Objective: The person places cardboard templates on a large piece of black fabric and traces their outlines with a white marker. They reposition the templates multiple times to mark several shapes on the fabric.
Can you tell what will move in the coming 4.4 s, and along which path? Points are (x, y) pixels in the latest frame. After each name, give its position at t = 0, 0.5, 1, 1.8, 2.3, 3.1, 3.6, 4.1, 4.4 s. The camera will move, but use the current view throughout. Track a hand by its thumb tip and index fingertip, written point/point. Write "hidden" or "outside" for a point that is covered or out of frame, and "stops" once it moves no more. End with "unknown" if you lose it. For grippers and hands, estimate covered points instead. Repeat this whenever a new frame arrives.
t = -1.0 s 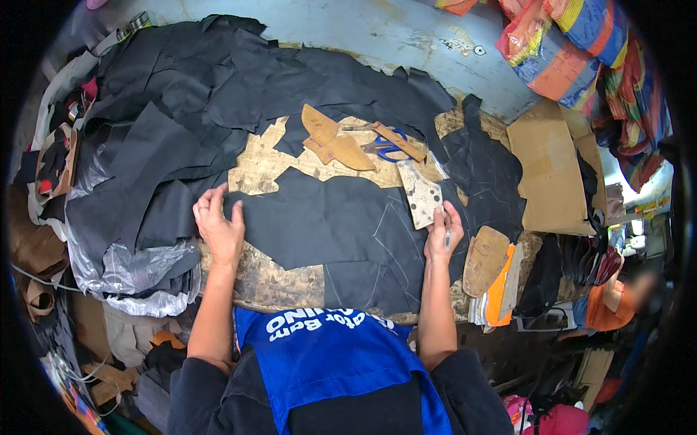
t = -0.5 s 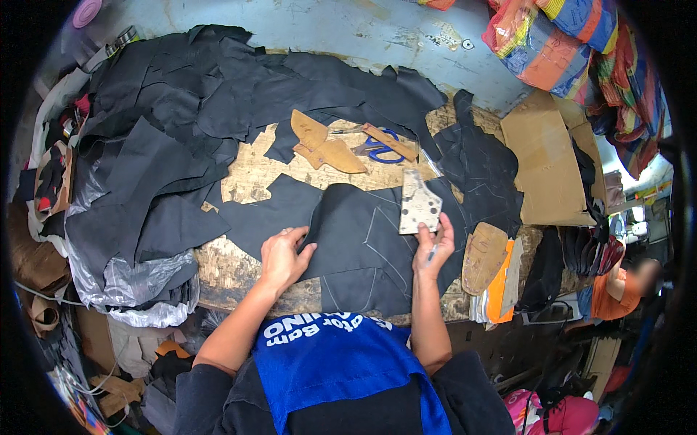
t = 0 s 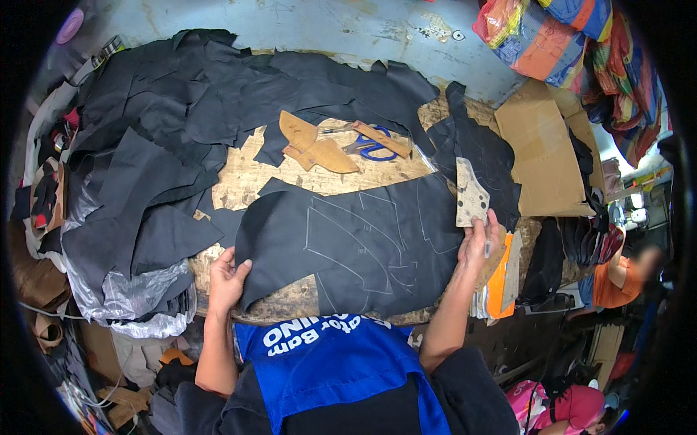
black fabric piece with traced outlines: (348, 241) (340, 243) (346, 244) (349, 259) (345, 261) (316, 235) (316, 246) (330, 246) (340, 237)
white template with black dots: (470, 196) (390, 215) (390, 216) (348, 197) (346, 198) (431, 195) stops
curved brown cardboard strip template: hidden hidden hidden (389, 257) (445, 225) (380, 130) (361, 183) (365, 222) (404, 209)
white marker pen: (487, 246) (426, 236) (439, 228) (431, 273) (440, 269) (392, 195) (374, 222) (378, 247) (412, 242)
left hand: (250, 264)/(249, 248) (243, 270)/(242, 256) (328, 232)/(323, 215) (348, 245)/(356, 237) (350, 244)/(359, 238) (415, 282)/(426, 236) (254, 257)/(218, 229) (269, 246)/(259, 222) (287, 245)/(264, 208)
right hand: (474, 217)/(488, 209) (418, 221)/(433, 204) (439, 215)/(451, 209) (407, 263)/(429, 245) (431, 249)/(445, 244) (399, 159)/(399, 148) (360, 208)/(378, 183) (370, 239)/(390, 219) (397, 229)/(412, 213)

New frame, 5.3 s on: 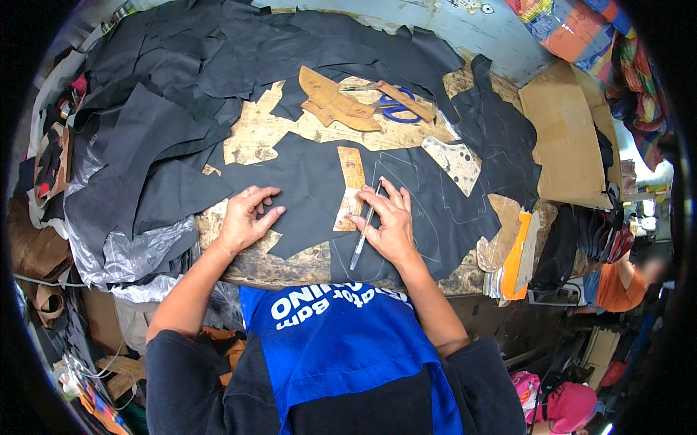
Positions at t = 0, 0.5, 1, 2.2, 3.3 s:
curved brown cardboard strip template: (351, 188) (320, 198) (320, 201) (312, 193) hidden
white marker pen: (365, 228) (346, 231) (339, 219) (376, 230) (435, 221)
left hand: (277, 210)/(277, 195) (298, 221)/(304, 201) (322, 210)/(301, 195) (309, 226)/(300, 182) unknown
right hand: (353, 219)/(361, 197) (342, 220)/(335, 206) (326, 215)/(335, 196) (335, 234)/(338, 231) (402, 204)/(403, 202)

